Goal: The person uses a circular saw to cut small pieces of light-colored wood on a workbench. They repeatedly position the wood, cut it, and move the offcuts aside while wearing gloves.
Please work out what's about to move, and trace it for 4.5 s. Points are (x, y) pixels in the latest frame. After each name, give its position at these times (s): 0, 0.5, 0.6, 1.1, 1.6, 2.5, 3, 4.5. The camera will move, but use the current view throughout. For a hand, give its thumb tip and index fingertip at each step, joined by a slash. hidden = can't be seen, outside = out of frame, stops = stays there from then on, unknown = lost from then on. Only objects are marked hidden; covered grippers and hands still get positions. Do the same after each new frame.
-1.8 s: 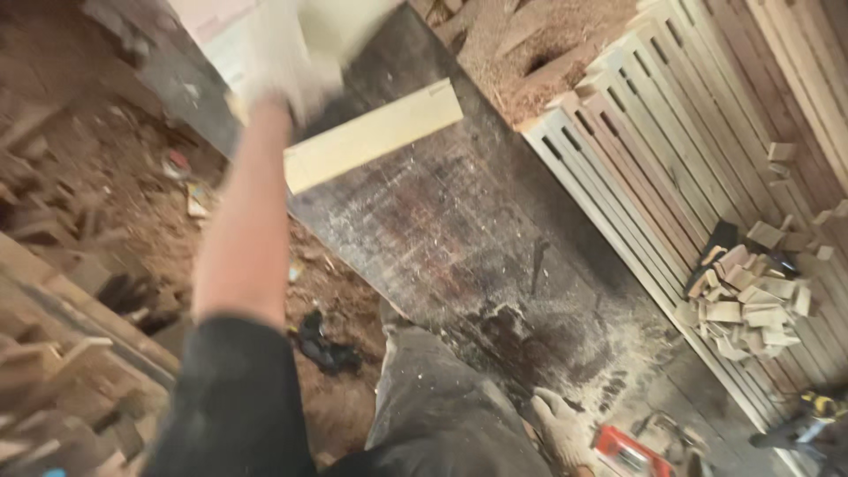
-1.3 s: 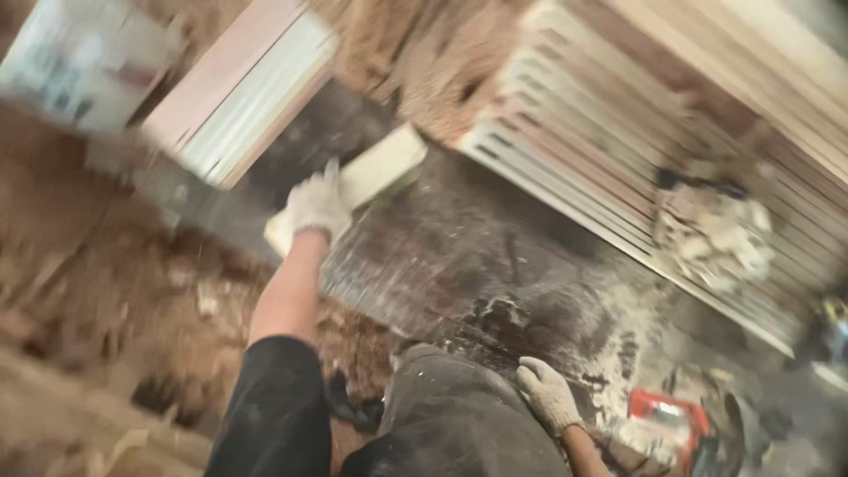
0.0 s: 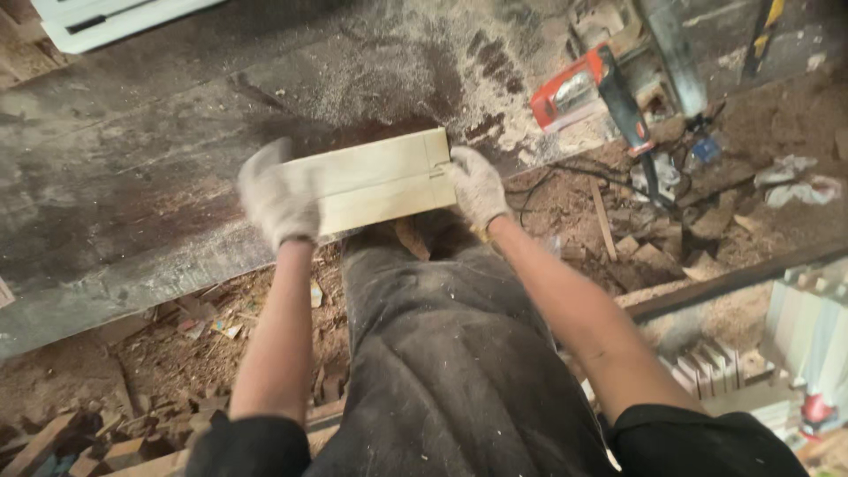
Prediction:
short pale slotted wood board: (374, 204) (396, 199) (395, 197) (377, 201) (373, 208) (372, 213) (387, 208) (396, 197)
short pale slotted wood board: (363, 163) (384, 159) (383, 156) (356, 165) (347, 173) (344, 175) (359, 173) (361, 164)
red circular saw: (616, 95) (616, 95) (616, 95) (616, 95) (616, 95) (616, 95) (608, 96) (478, 245)
left hand: (312, 173)/(289, 153) (309, 199)/(297, 188) (308, 197)/(293, 187) (350, 204)/(317, 164) (375, 224)/(361, 151) (373, 232)/(360, 157) (392, 226)/(370, 154) (366, 228)/(356, 162)
right hand: (449, 169)/(453, 154) (474, 149)/(477, 137) (474, 148)/(478, 136) (458, 157)/(458, 154) (461, 126)/(459, 132) (473, 129)/(471, 141) (574, 156)/(591, 127) (457, 270)/(457, 268)

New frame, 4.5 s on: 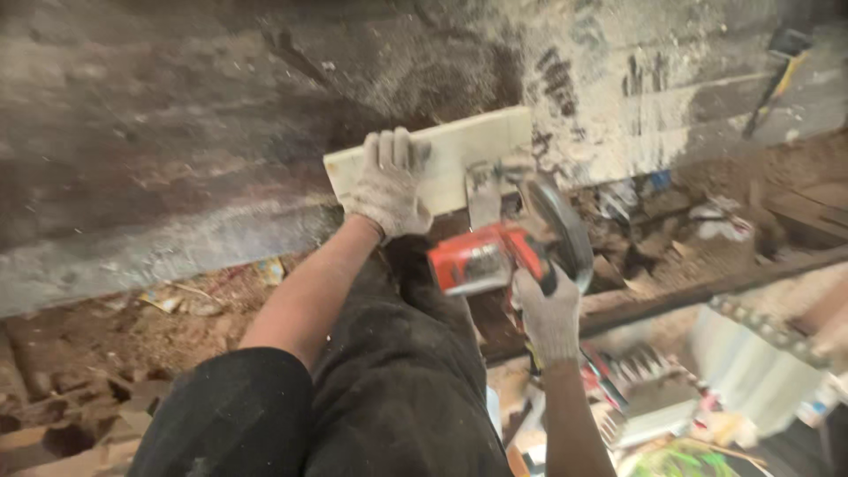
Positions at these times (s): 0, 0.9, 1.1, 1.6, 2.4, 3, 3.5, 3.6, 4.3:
short pale slotted wood board: (435, 183) (431, 195) (432, 196) (432, 194) (432, 195) (430, 190) (436, 200) stops
short pale slotted wood board: (429, 148) (424, 160) (425, 160) (425, 159) (424, 159) (422, 153) (428, 162) stops
red circular saw: (514, 245) (515, 242) (516, 242) (513, 239) (514, 237) (511, 223) (510, 222) (511, 219) (508, 211)
right hand: (523, 277)/(520, 273) (521, 273)/(520, 270) (521, 271)/(520, 269) (520, 273)/(518, 271) (522, 273)/(518, 269) (520, 260)/(518, 256) (520, 253)/(518, 249) (521, 251)/(520, 244) (518, 243)/(517, 237)

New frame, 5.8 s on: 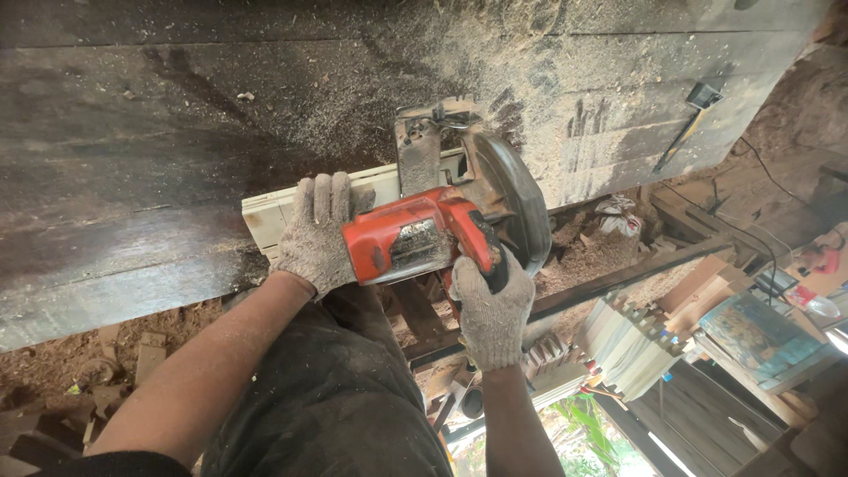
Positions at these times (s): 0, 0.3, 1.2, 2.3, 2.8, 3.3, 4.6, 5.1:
short pale slotted wood board: (270, 257) (280, 249) (379, 231) (389, 222) (387, 232) (375, 231) (360, 206) (343, 190)
short pale slotted wood board: (358, 195) (338, 197) (373, 189) (382, 180) (381, 190) (367, 188) (375, 247) (356, 234)
red circular saw: (453, 212) (458, 179) (607, 190) (612, 196) stops
small pale wood offcuts: hidden hidden (467, 193) (468, 176) (636, 43) hidden hidden hidden
left hand: (371, 250)/(363, 189) (366, 254)/(354, 187) (366, 264)/(361, 180) (369, 252)/(368, 175) (365, 233)/(376, 169) (351, 241)/(358, 178) (384, 261)/(406, 173) (366, 270)/(374, 177)
right hand: (463, 262)/(466, 248) (464, 219)/(464, 212) (587, 205)/(600, 198) (463, 176)/(468, 162) (636, 51)/(614, 27) (428, 253)/(419, 179) (475, 205)/(485, 184) (452, 177)/(454, 167)

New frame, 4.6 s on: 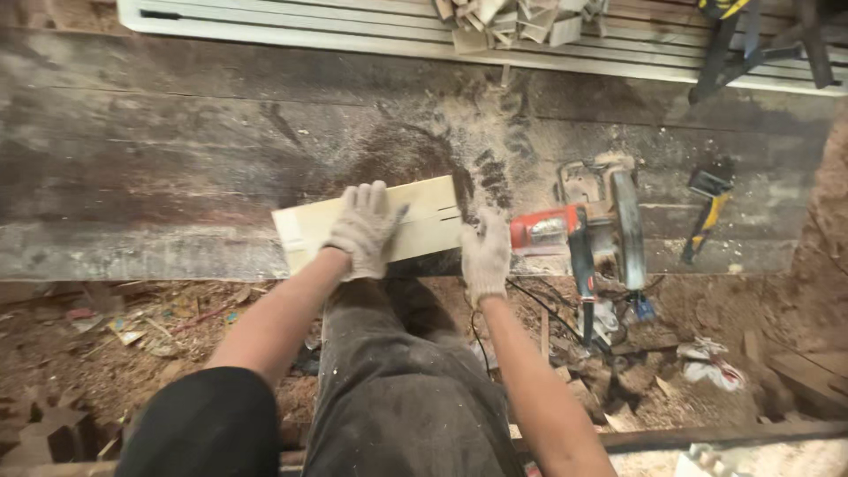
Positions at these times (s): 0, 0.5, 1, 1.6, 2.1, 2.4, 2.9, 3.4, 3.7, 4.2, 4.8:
short pale slotted wood board: (367, 209) (363, 208) (361, 203) (368, 204) (391, 203) (394, 206) (396, 210) (389, 209) (387, 209) (383, 215) (384, 216)
short pale slotted wood board: (375, 245) (368, 244) (367, 241) (373, 241) (398, 238) (399, 243) (400, 245) (392, 242) (389, 243) stops
red circular saw: (583, 225) (583, 225) (583, 225) (583, 225) (593, 228) (594, 229) (513, 294) (452, 292) (449, 295) (443, 288) (443, 279)
left hand: (381, 259)/(405, 191) (367, 267)/(382, 193) (362, 266)/(381, 195) (366, 263)/(386, 196) (390, 267)/(404, 198) (382, 270)/(395, 198) (377, 267)/(391, 209) stops
right hand: (467, 231)/(477, 217) (455, 215)/(459, 211) (477, 225)/(471, 221) (478, 229)/(477, 216) (571, 242)/(596, 233) (575, 237)/(590, 239) (527, 322)/(528, 320) (454, 316)/(455, 319) (451, 318)/(450, 320) (446, 316)/(449, 313) (445, 307)/(448, 305)

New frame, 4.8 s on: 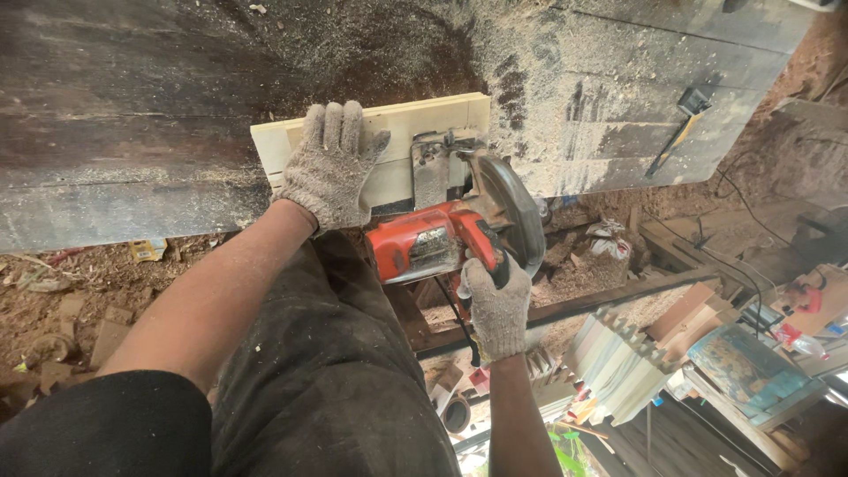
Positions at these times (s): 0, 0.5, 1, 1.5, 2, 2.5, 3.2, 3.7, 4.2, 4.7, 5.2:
short pale slotted wood board: (374, 136) (376, 129) (376, 126) (376, 125) (374, 123) (375, 106) (405, 118) (425, 131) (422, 133) (421, 139) (408, 160)
short pale slotted wood board: (380, 183) (381, 182) (382, 181) (379, 176) (280, 189) (288, 183) (395, 168) (397, 172) (392, 175) (394, 177) (385, 192)
red circular saw: (458, 223) (460, 207) (461, 193) (461, 177) (465, 155) (474, 116) (581, 177) (618, 168) stops
small pale wood offcuts: hidden hidden hidden hidden hidden hidden (474, 140) (474, 140) (473, 142) (486, 139) outside
left hand: (361, 208)/(381, 129) (365, 210)/(382, 130) (365, 199)/(385, 131) (371, 192)/(384, 133) (373, 198)/(384, 137) (372, 205)/(375, 132) (368, 200)/(385, 123) (369, 206)/(383, 127) (367, 203)/(381, 133) (370, 196)/(388, 131) (359, 206)/(375, 139)
right hand: (471, 262)/(470, 256) (474, 249)/(474, 239) (474, 236)/(475, 227) (477, 222)/(476, 212) (480, 204)/(481, 193) (487, 161)/(489, 153) (572, 199)/(582, 194) (595, 179)/(619, 172) (474, 169)/(479, 167) (483, 136)/(487, 127) (587, 55)/(581, 63)

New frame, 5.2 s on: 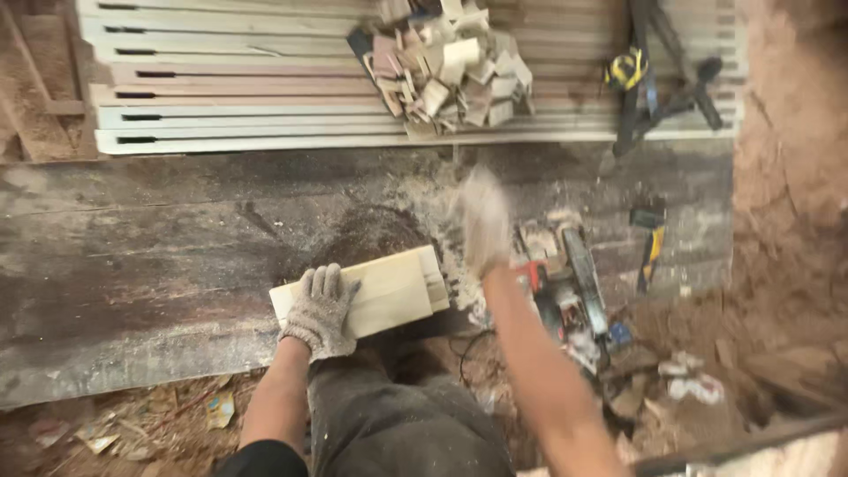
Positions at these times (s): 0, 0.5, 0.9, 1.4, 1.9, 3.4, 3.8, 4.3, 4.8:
short pale slotted wood board: (355, 282) (349, 267) (349, 267) (358, 275) (361, 281) (359, 275) (366, 274) (363, 272) (372, 272)
short pale slotted wood board: (366, 314) (370, 297) (358, 300) (369, 309) (372, 311) (369, 308) (375, 307) (370, 305) (378, 305)
red circular saw: (554, 276) (554, 276) (554, 276) (554, 276) (554, 276) (554, 276) (545, 269) (544, 279) (430, 365)
left hand: (346, 328)/(355, 276) (321, 332)/(278, 312) (285, 334)/(281, 321) (284, 321)/(284, 294) (285, 306)/(283, 295) (301, 321)/(272, 299) (364, 336)/(373, 266) stops
right hand: (463, 191)/(465, 196) (434, 302)/(453, 278) (443, 277)/(452, 270) (436, 259)/(445, 254) (439, 259)/(439, 247) (477, 291)/(483, 274) (532, 286)/(550, 275) (535, 293)/(542, 297) (443, 395)/(445, 393)

